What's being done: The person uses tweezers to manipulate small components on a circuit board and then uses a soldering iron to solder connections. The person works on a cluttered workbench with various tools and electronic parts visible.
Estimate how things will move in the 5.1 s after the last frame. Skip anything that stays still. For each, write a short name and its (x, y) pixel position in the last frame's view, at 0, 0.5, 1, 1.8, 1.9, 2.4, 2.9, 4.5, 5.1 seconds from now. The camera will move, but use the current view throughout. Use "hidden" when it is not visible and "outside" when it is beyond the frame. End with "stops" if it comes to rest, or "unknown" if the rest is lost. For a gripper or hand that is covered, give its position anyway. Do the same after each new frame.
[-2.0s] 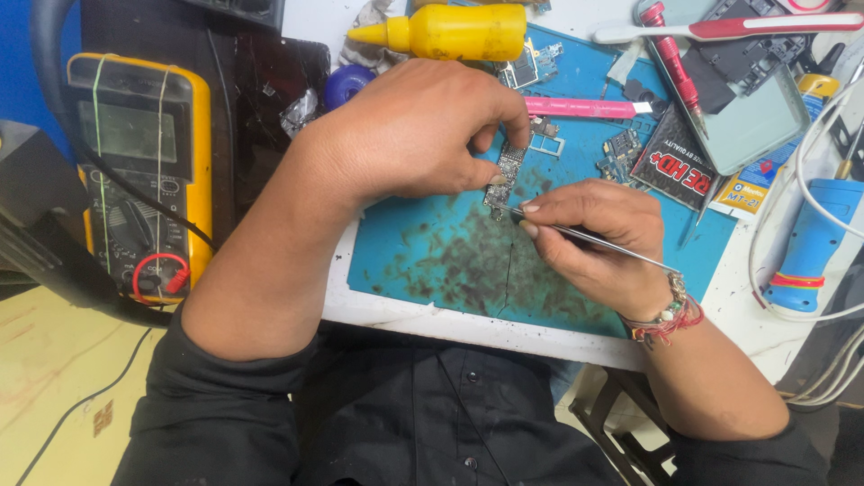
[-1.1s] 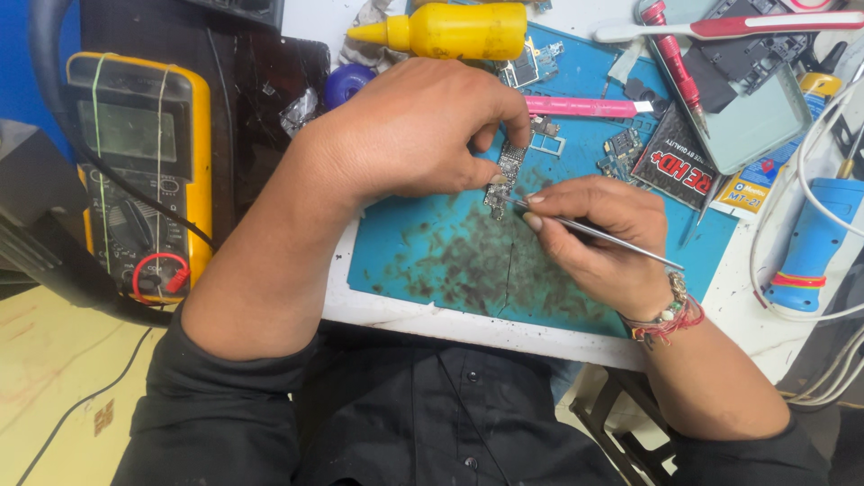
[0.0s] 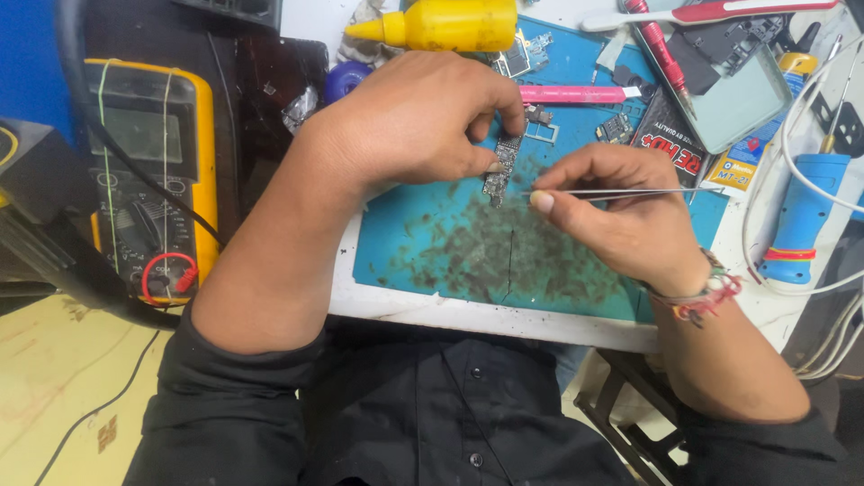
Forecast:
metal tweezers: (603, 192) (600, 205) stops

